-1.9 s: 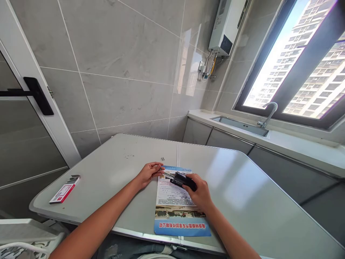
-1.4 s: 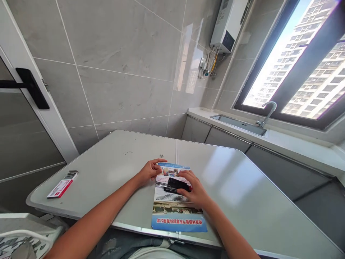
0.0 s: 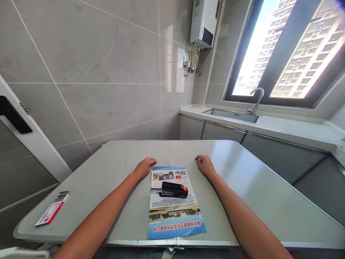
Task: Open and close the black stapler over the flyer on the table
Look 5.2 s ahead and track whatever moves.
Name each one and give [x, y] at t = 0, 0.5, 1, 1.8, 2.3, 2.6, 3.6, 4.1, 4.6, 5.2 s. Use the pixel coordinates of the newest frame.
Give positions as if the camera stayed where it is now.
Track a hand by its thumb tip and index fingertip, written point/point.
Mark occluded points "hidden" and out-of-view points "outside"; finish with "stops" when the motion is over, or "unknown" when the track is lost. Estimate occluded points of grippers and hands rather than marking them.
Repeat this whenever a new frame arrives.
black stapler: [174, 190] [174, 190] [174, 189] [171, 175] [170, 179] [171, 180] [188, 164] [198, 171] stops
left hand: [155, 163]/[158, 164] [144, 164]/[146, 167] [150, 166]/[152, 165] [156, 173]/[157, 170] [160, 180]/[159, 179] [160, 182]/[160, 180] [162, 180]/[164, 173] [162, 181]/[163, 169] stops
right hand: [197, 160]/[195, 160] [195, 158]/[191, 156] [176, 183]/[173, 179] [175, 180]/[171, 172] [173, 183]/[169, 176] [173, 183]/[169, 175] [187, 167]/[185, 161] [197, 173]/[194, 169] [195, 172]/[189, 168] [196, 174]/[189, 171]

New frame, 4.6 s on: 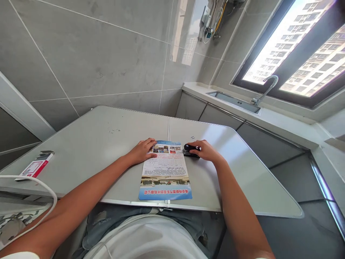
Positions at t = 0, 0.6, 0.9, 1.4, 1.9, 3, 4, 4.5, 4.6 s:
black stapler: [192, 150] [189, 151] [187, 152] [192, 149] [194, 138] [186, 172] [202, 169] stops
blue and white printed flyer: [165, 167] [166, 167] [165, 167] [166, 168] [204, 164] stops
left hand: [157, 154]/[159, 143] [157, 154]/[159, 144] [157, 154]/[159, 144] [157, 153]/[159, 143] [157, 153]/[159, 146] [154, 148]/[158, 143] [197, 144]/[197, 140] [192, 140]/[196, 139] [191, 142]/[195, 143]
right hand: [191, 150]/[185, 145] [191, 152]/[185, 149] [189, 153]/[187, 154] [191, 153]/[190, 149] [193, 141]/[197, 144] [186, 176]/[185, 171] [203, 174]/[203, 171] stops

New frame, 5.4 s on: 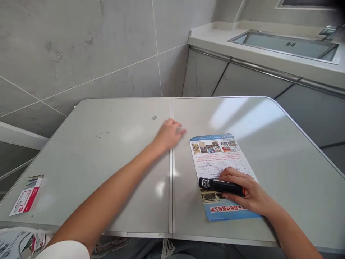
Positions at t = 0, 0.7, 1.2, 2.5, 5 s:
black stapler: [222, 187] [194, 193] [168, 196] [123, 199] hidden
blue and white printed flyer: [224, 171] [196, 174] [170, 174] [138, 177] [140, 170]
left hand: [178, 128]/[179, 126] [167, 149]/[170, 152] [145, 149]/[147, 153] unknown
right hand: [224, 193]/[219, 186] [195, 199]/[191, 193] [169, 203]/[165, 195] [123, 205]/[123, 196] unknown

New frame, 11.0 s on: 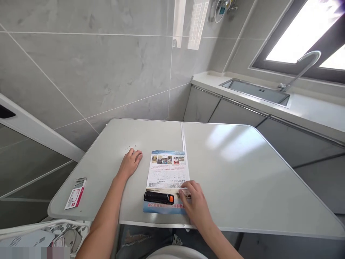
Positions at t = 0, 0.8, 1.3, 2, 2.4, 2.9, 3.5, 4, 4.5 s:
black stapler: [159, 197] [159, 197] [159, 197] [159, 197] [152, 196] [163, 176] [164, 175] [163, 176] [162, 176]
blue and white printed flyer: [168, 180] [168, 180] [159, 180] stops
left hand: [141, 155]/[143, 154] [142, 149]/[146, 147] [166, 143]/[168, 143] [140, 181]/[147, 179] [139, 185]/[148, 183] [140, 183]/[147, 178] [152, 180]/[151, 175] stops
right hand: [182, 191]/[181, 190] [181, 202]/[171, 196] [178, 201]/[171, 198] [176, 196]/[170, 192] [158, 198]/[154, 191] [164, 180]/[161, 173] [175, 172]/[176, 180] [174, 170]/[185, 174] [174, 172]/[184, 174]

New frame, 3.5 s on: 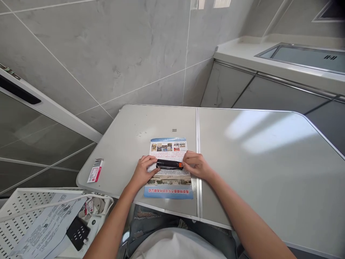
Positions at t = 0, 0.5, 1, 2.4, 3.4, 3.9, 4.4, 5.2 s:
black stapler: [170, 165] [169, 165] [168, 166] [158, 171] [171, 165] [174, 168] stops
left hand: [160, 167]/[160, 162] [160, 168]/[159, 162] [161, 168]/[159, 162] [146, 160]/[150, 157] [154, 173]/[153, 170] [157, 179]/[165, 164] [157, 191]/[168, 171] [139, 176]/[145, 176]
right hand: [183, 163]/[184, 171] [183, 160]/[195, 165] [183, 161]/[194, 165] [163, 182]/[155, 176] [177, 168]/[172, 161] [156, 188]/[147, 185] [159, 190]/[147, 191] [224, 146]/[220, 145]

